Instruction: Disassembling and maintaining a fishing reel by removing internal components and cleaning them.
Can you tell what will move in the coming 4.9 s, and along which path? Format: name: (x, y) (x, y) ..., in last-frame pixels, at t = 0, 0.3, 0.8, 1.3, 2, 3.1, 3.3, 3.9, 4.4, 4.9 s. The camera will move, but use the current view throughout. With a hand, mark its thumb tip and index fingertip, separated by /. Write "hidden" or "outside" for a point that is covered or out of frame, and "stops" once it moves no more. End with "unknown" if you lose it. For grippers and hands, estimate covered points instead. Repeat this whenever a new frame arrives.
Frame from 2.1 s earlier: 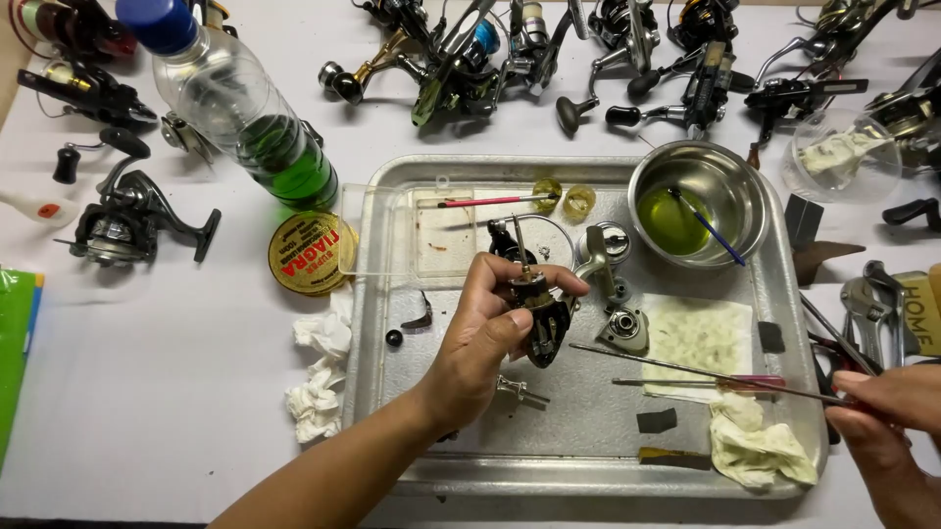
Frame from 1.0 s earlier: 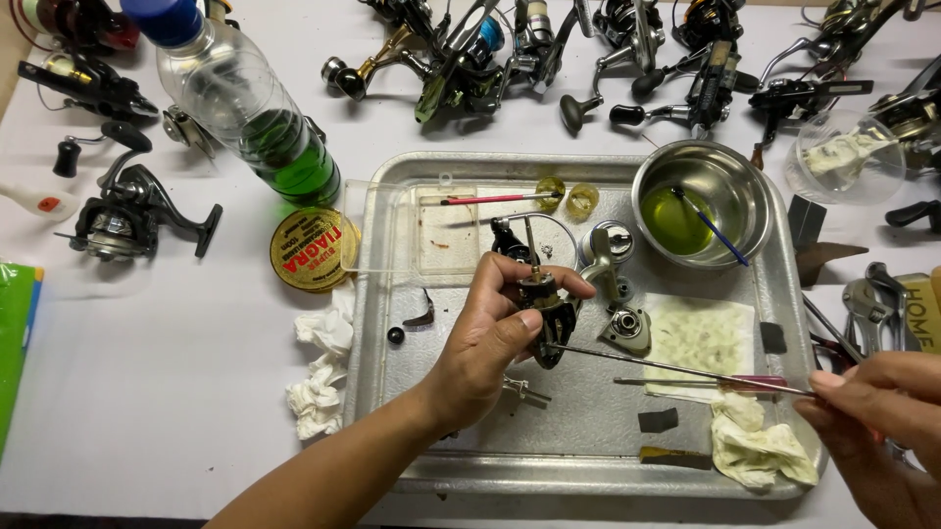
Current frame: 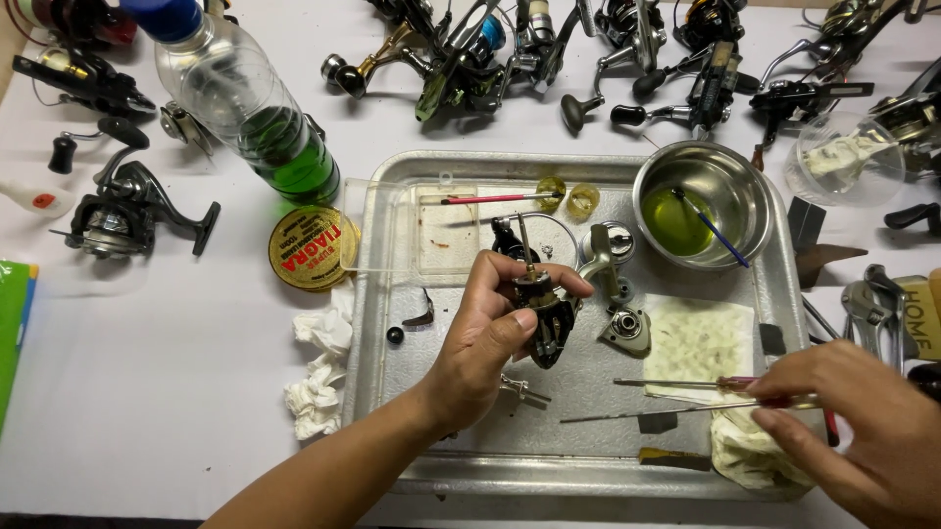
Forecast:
black fishing reel body with silver foot: (547, 319) (552, 325) (561, 334) stops
long screwdriver with red and amber handle: (713, 407) (685, 418) (593, 429) stops
left hand: (532, 313)/(531, 288) (535, 317)/(535, 293) (545, 330)/(549, 301) (548, 329)/(551, 304) (545, 326)/(547, 301) (555, 339)/(553, 306) (554, 339)/(553, 308) (556, 338)/(549, 307) (558, 340)/(551, 308) (561, 349)/(552, 313)
right hand: (762, 421)/(755, 394) (720, 432)/(719, 401) (596, 376)/(602, 360) (577, 363)/(583, 360) (605, 361)/(611, 364) (570, 376)/(579, 371) (576, 373)/(576, 368) (573, 374)/(591, 371) (576, 364)/(586, 368) (582, 370)/(596, 374)

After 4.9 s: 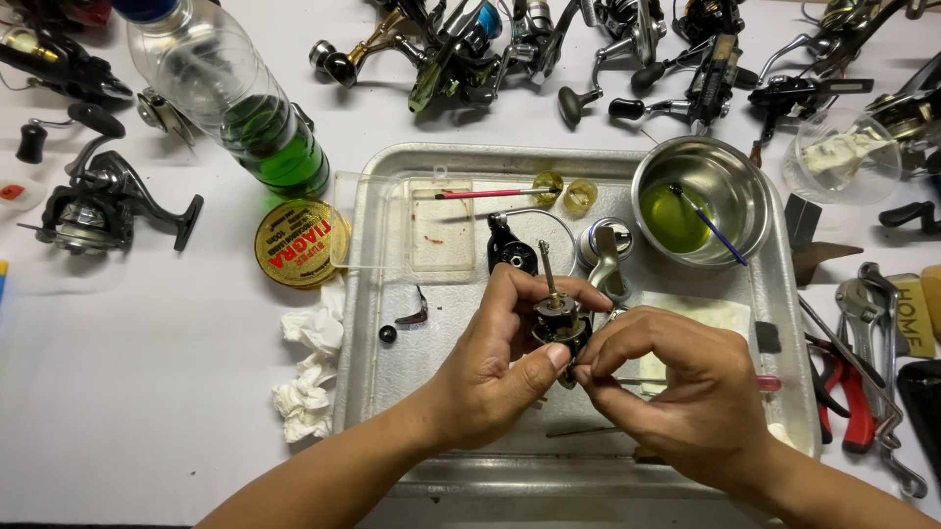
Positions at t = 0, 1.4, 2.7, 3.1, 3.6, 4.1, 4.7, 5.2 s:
long screwdriver with red and amber handle: (587, 431) (587, 431) (587, 431) (587, 431) (587, 431) (662, 427) (673, 441) (685, 444)
left hand: (561, 353)/(551, 314) (562, 345)/(542, 307) (558, 348)/(545, 312) (557, 348)/(542, 312) (542, 327)/(531, 295) stops
right hand: (581, 373)/(595, 377) (579, 368)/(611, 389) (585, 381)/(617, 393) (583, 379)/(618, 391) (693, 391)/(680, 378) (741, 452)/(754, 448) (726, 437)/(734, 432) (739, 454)/(733, 416)

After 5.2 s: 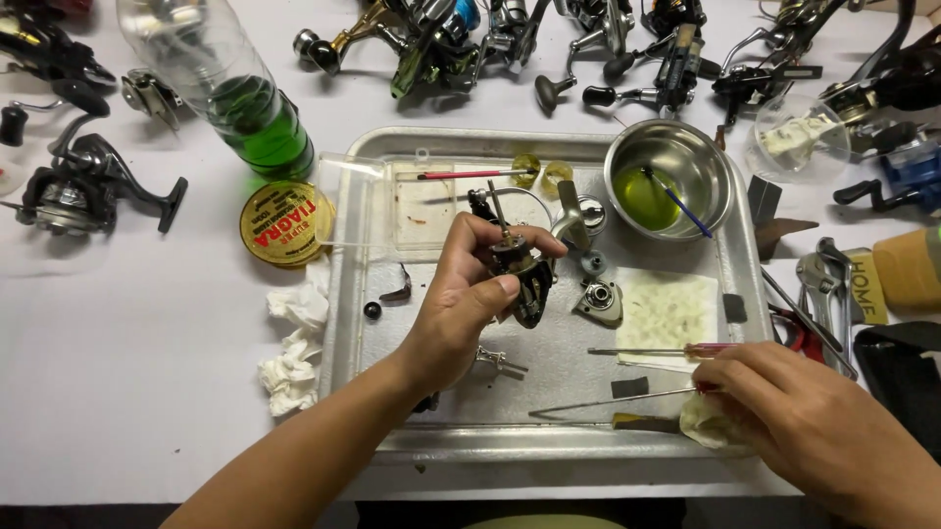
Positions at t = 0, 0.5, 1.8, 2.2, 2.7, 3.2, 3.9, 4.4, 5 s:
long screwdriver with red and amber handle: (654, 395) (735, 358) (743, 350) (744, 350) (743, 343) (725, 336) (727, 342) (724, 335) (714, 333)
left hand: (513, 282)/(506, 255) (520, 285)/(510, 258) (529, 292)/(517, 268) (532, 294)/(520, 269) (537, 296)/(540, 260) (529, 288)/(531, 242) (532, 302)/(532, 245) (524, 288)/(528, 241) (524, 288)/(528, 240)
right hand: (708, 412)/(701, 377) (807, 373)/(806, 339) (792, 373)/(813, 329) (794, 374)/(818, 334) (808, 374)/(803, 321) (760, 350)/(767, 315) (779, 354)/(773, 330) (760, 355)/(783, 329) (760, 353)/(789, 330)

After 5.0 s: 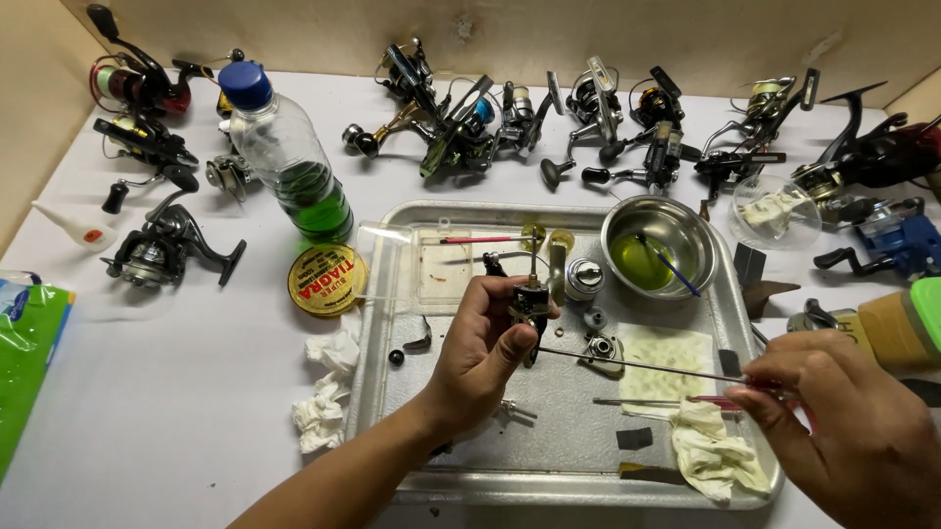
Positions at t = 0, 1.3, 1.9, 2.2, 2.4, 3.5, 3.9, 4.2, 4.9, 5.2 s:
black fishing reel body with silver foot: (532, 316) (526, 318) (528, 316) (532, 315) (519, 308) (525, 361) (529, 367) (530, 373) (539, 396) (538, 413)
long screwdriver with red and amber handle: (691, 373) (673, 377) (653, 380) (659, 378) (663, 367) (636, 394) stops
crumpled stained tissue: (715, 453) (715, 453) (715, 453) (715, 453) (715, 453) (715, 453) (716, 455) (726, 470) (721, 396) (585, 308)
left hand: (530, 333)/(533, 295) (514, 322)/(529, 295) (520, 328)/(533, 292) (523, 325)/(534, 292) (503, 303)/(518, 286) (510, 338)/(557, 281) (517, 343)/(563, 282) (518, 347)/(566, 281) (528, 361)/(587, 298) (533, 378)/(601, 320)
right hand: (739, 396)/(763, 375) (728, 405)/(739, 380) (710, 418)/(690, 382) (706, 420)/(692, 389) (698, 407)/(689, 377) (719, 473)/(708, 424) (704, 477)/(693, 413) (747, 492)/(750, 457) (763, 385)/(727, 393) (600, 311)/(576, 299)

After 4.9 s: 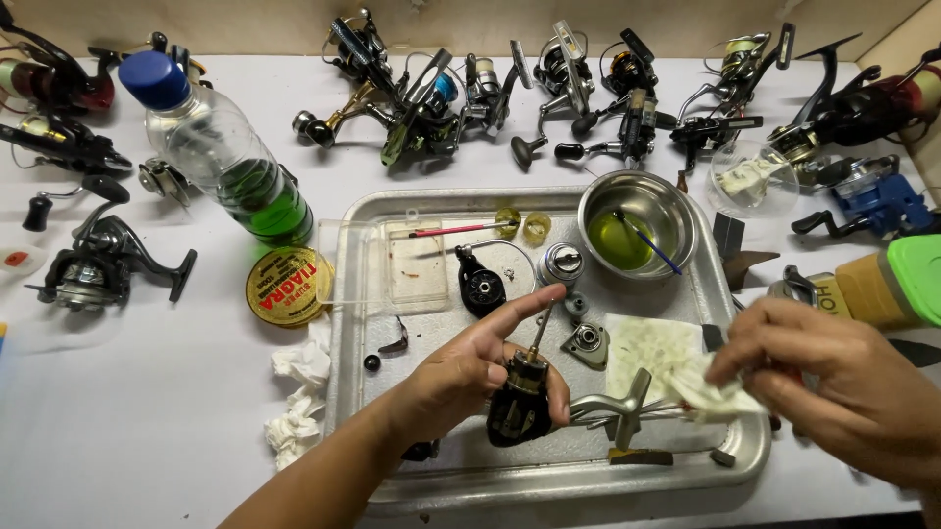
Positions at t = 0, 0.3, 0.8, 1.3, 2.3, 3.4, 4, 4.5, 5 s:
black fishing reel body with silver foot: (520, 404) (520, 422) (531, 428) (516, 366) (481, 316) (488, 322) (526, 361) stops
crumpled stained tissue: (709, 388) (560, 312) (578, 339) (678, 416) (678, 382) (690, 404) hidden hidden hidden
small gray gear: (575, 306) (575, 306) (575, 306) (575, 306) (575, 306) (607, 318) (570, 365) (548, 363) (540, 362)
left hand: (505, 373)/(565, 290) (512, 391)/(582, 313) (519, 395)/(589, 344) (494, 338)/(543, 294) (451, 291)/(469, 265) (457, 294)/(458, 287) (498, 332)/(495, 309) (510, 341)/(502, 316) (516, 340)/(503, 317)
right hand: (749, 367)/(713, 376) (579, 306)/(554, 294) (566, 308)/(583, 321) (674, 414)/(677, 397) (668, 346)/(665, 343) (624, 320)/(623, 316) (588, 364)/(590, 347) (563, 364)/(565, 351) (562, 364)/(557, 349)

